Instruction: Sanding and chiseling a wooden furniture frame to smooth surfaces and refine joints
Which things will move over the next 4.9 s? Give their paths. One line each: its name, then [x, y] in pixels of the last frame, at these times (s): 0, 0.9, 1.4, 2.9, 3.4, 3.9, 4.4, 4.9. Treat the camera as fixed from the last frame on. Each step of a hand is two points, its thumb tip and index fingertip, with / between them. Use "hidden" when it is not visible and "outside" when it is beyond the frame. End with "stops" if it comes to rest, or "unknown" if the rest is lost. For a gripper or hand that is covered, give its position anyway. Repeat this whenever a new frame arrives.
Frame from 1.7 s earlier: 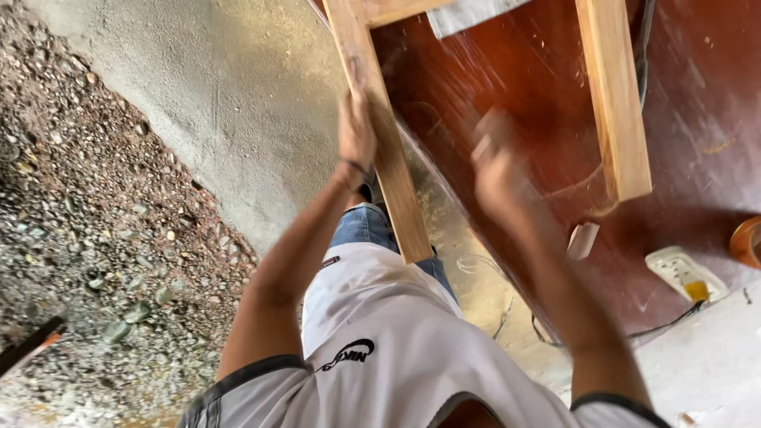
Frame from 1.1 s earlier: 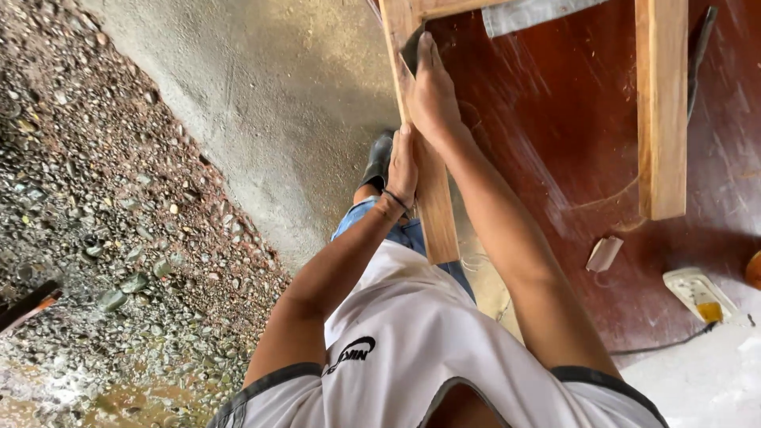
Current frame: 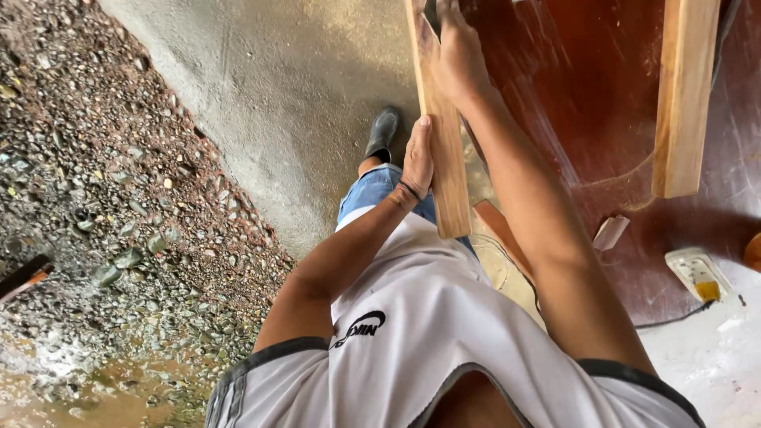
wooden chair-back frame: [438, 95] [492, 96] outside outside outside outside outside outside
dark gray sandpaper piece: [432, 17] [521, 173] [488, 21] outside outside outside [508, 162] hidden
left hand: [422, 120]/[440, 117] [499, 176]/[498, 181] [450, 96]/[451, 103] outside outside outside outside outside
right hand: [440, 28]/outside [512, 180]/[523, 149] [480, 49]/outside outside outside outside [509, 180]/[512, 199] [511, 194]/[505, 192]

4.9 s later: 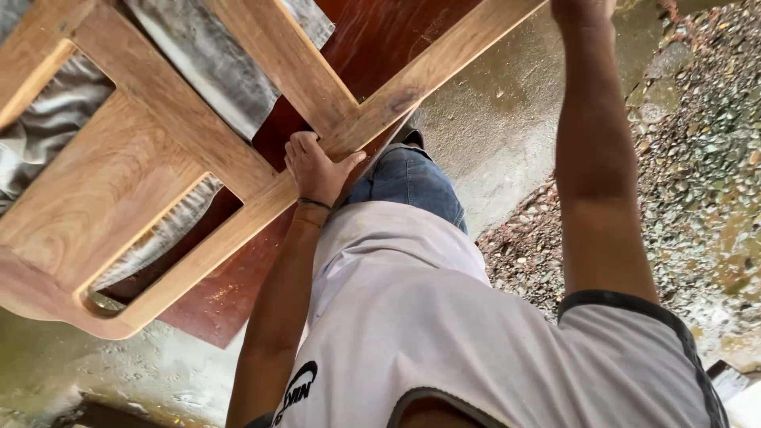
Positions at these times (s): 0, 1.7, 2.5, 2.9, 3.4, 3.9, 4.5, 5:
wooden chair-back frame: [172, 113] [214, 125] [217, 153] [187, 123] [187, 123] [115, 148] [85, 154] [102, 164]
dark gray sandpaper piece: hidden hidden [336, 169] [205, 59] [54, 171] outside outside [0, 340]
left hand: [362, 157]/[317, 140] [420, 366]/[422, 303] [254, 216]/[215, 208] [190, 230]/[149, 240] [73, 227]/[27, 230] [68, 363]/[78, 354] [64, 362]/[63, 370] [79, 371]/[79, 363]

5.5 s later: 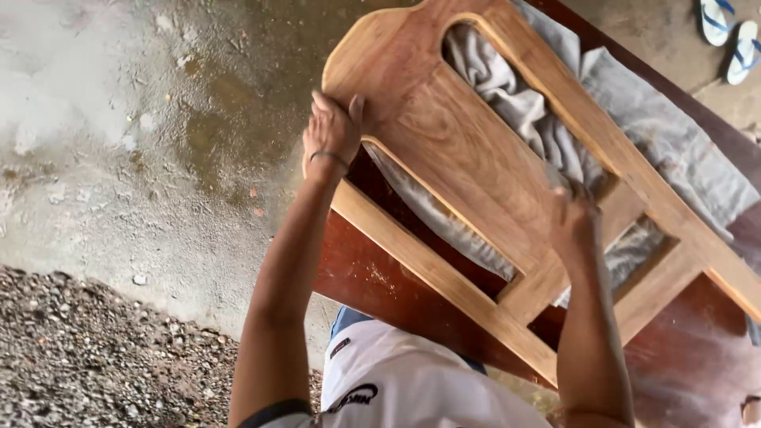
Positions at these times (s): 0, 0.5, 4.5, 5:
wooden chair-back frame: [565, 244] [587, 251] [713, 220] outside
dark gray sandpaper piece: [559, 181] [608, 262] hidden outside
left hand: [363, 97]/[329, 99] [432, 40]/[414, 29] [746, 249]/outside outside
right hand: [558, 187]/[560, 177] [606, 285]/[620, 265] outside outside

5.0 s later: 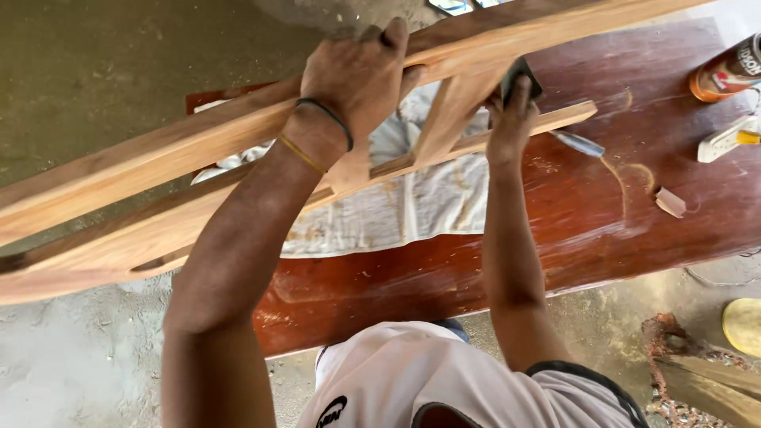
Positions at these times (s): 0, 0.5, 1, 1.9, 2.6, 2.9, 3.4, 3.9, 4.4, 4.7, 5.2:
wooden chair-back frame: [345, 155] [382, 123] [427, 117] [384, 127] [334, 143] [391, 123] [434, 111] [406, 126] [366, 153] [361, 151] [357, 151]
dark gray sandpaper piece: [520, 81] outside outside outside [398, 76] [451, 193] [457, 227] stops
dark-handled chisel: [573, 140] [573, 140] [573, 140] [573, 140] [573, 140] [573, 140] [565, 126] [717, 136] [716, 140] [603, 125] [541, 109]
left hand: [420, 73]/[390, 38] [463, 15]/[429, 23] [469, 27]/[444, 32] [412, 54]/[409, 45] [315, 90]/[325, 84] [441, 41]/[414, 45] [453, 77]/[420, 56] [464, 88]/[435, 65] [430, 86]/[427, 84] [450, 72]/[417, 65] [413, 91]/[384, 63]
right hand: [534, 80]/[516, 80] [724, 22]/outside [641, 18]/outside outside [459, 86]/[432, 54] [487, 198]/[479, 160] [572, 136]/[580, 132] [696, 158]/[704, 142] [729, 125]/[725, 118] [605, 134]/[588, 127] [547, 129]/[539, 94]

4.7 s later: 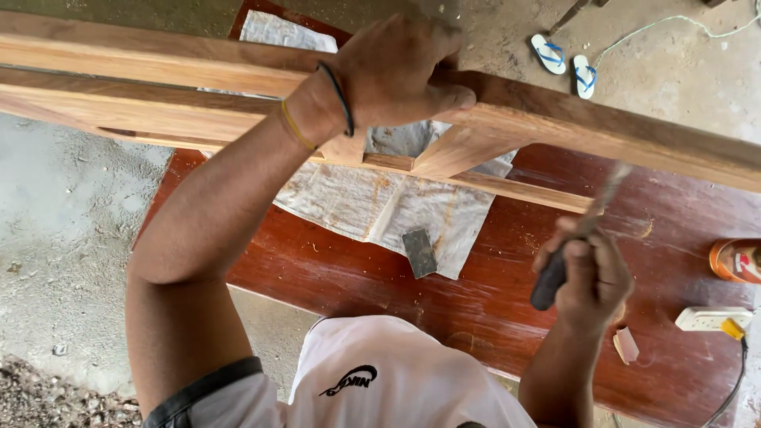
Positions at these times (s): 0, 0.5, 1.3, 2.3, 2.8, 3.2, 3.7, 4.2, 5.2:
wooden chair-back frame: [339, 125] [325, 120] [336, 126] [339, 124] [348, 140] [355, 152] [353, 145] [335, 155] [339, 153]
dark-handled chisel: [577, 238] [526, 188] [567, 172] [540, 181] [550, 180] [524, 183] [535, 180] [603, 206] [594, 179]
left hand: [464, 100]/[438, 75] [412, 94]/[398, 50] [400, 120]/[393, 113] [520, 172]/[513, 145] unknown
right hand: [576, 248]/[566, 233] [525, 210]/[535, 172] [572, 141]/[595, 99] [535, 183]/[546, 172] [553, 173]/[560, 167] [521, 170]/[528, 160] [533, 182]/[536, 170] [626, 122]/[595, 158] [601, 172]/[607, 158]

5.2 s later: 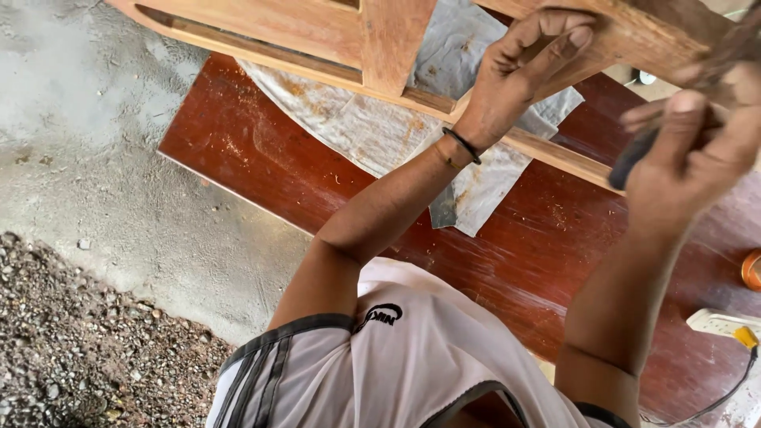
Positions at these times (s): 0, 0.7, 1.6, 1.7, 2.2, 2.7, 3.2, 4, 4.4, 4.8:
wooden chair-back frame: [392, 42] [408, 7] outside outside outside outside outside outside stops
dark-handled chisel: [680, 101] [603, 126] [606, 114] [605, 112] [605, 107] [608, 117] [585, 98] [587, 94] [582, 86] [559, 73]
left hand: [580, 41]/[594, 28] [613, 35]/[596, 74] [596, 28]/[574, 62] [597, 24]/[577, 62] [602, 13]/[560, 69] [602, 28]/[579, 70] [567, 9]/[540, 61] [562, 18]/[549, 58] [555, 16]/[542, 60] [526, 8]/[537, 69]
right hand: [694, 90]/[704, 77] [601, 119]/[583, 107] [604, 111]/[592, 123] [604, 107]/[598, 130] [602, 108]/[585, 117] [605, 116]/[593, 134] [583, 93]/[568, 112] [585, 92]/[567, 93] [580, 84]/[563, 85] [562, 74]/[541, 60]

